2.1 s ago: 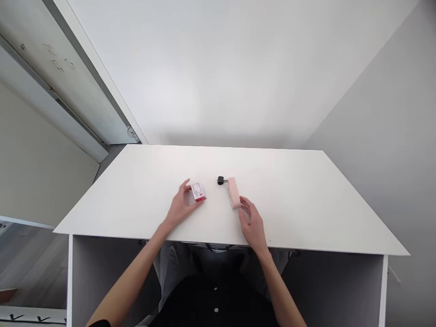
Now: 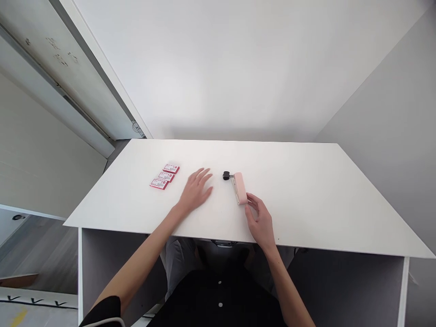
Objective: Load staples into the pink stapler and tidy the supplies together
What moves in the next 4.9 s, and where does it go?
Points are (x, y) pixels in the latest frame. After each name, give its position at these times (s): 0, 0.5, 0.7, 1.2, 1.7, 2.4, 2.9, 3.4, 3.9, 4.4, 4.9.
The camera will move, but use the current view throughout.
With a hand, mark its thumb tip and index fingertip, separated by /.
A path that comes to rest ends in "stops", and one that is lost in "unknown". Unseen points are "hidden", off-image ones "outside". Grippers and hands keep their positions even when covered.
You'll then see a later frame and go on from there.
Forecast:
pink stapler: (240, 188) (240, 188) (240, 188) (238, 186) (232, 196) (232, 204) (233, 204) (239, 207) (237, 207) stops
left hand: (210, 187)/(213, 175) (203, 171)/(202, 158) (193, 168)/(183, 154) (204, 180)/(206, 171) (217, 196)/(220, 186) (227, 209)/(226, 206) (227, 211)/(225, 208) (235, 216)/(233, 212) (233, 215)/(235, 212) (232, 214)/(230, 213) (225, 205)/(224, 202)
right hand: (247, 206)/(247, 194) (247, 206)/(246, 195) (247, 206)/(245, 195) (237, 200)/(243, 188) (240, 207)/(239, 195) (231, 208)/(233, 203) (232, 209)/(233, 204) (242, 206)/(238, 201) (239, 208)/(236, 202) stops

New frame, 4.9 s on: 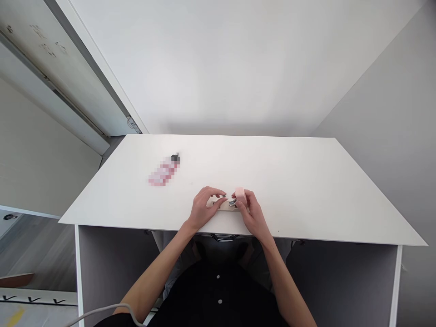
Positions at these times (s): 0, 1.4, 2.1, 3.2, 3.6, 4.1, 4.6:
pink stapler: (234, 202) (234, 188) (234, 188) (222, 173) (206, 166) stops
left hand: (225, 199)/(225, 195) (224, 196)/(222, 192) (229, 202)/(227, 191) (233, 193)/(240, 185) (217, 185)/(225, 177) stops
right hand: (238, 201)/(236, 195) (235, 202)/(235, 186) (230, 207)/(226, 201) (260, 192)/(258, 188) (258, 192)/(256, 188) stops

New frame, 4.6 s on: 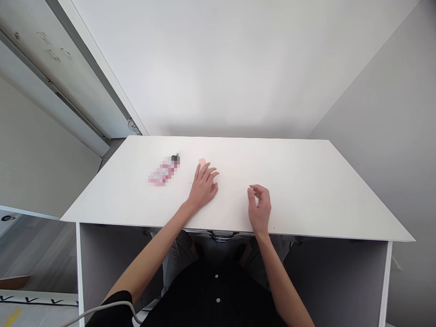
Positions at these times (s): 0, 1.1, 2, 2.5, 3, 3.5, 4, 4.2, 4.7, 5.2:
pink stapler: (202, 165) (182, 153) (182, 158) stops
red and white staple box: (157, 180) (157, 180) (159, 180) (206, 196) (217, 198) (218, 197) (221, 203) (222, 203) (229, 206) (229, 209)
left hand: (214, 183)/(220, 176) (196, 168)/(200, 160) (166, 184)/(150, 173) (212, 205)/(206, 184) (218, 203)/(215, 194) (220, 204)/(217, 193) (221, 205)/(218, 191) (214, 199)/(211, 190) (219, 202)/(220, 193) (222, 205)/(223, 194)
right hand: (251, 190)/(251, 187) (251, 190)/(250, 187) (248, 190)/(247, 188) (244, 191)/(242, 190) (233, 197)/(230, 197) (232, 200)/(229, 200) (238, 194)/(237, 192) (236, 195)/(236, 191) (223, 208)/(224, 203) (219, 212)/(220, 202)

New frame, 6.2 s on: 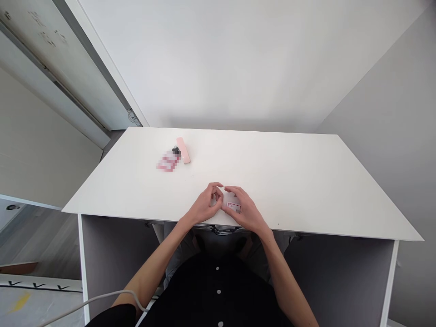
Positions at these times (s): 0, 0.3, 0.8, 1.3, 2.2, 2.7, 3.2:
red and white staple box: (233, 206) (236, 210) (174, 180) (155, 171) stops
left hand: (222, 199)/(224, 188) (234, 218)/(234, 201) (171, 185)/(169, 176) (158, 181)/(152, 181) (185, 191)/(171, 198) stops
right hand: (224, 206)/(224, 188) (242, 189)/(237, 184) (241, 189)/(238, 184) (239, 191)/(237, 186) (233, 199)/(247, 206) stops

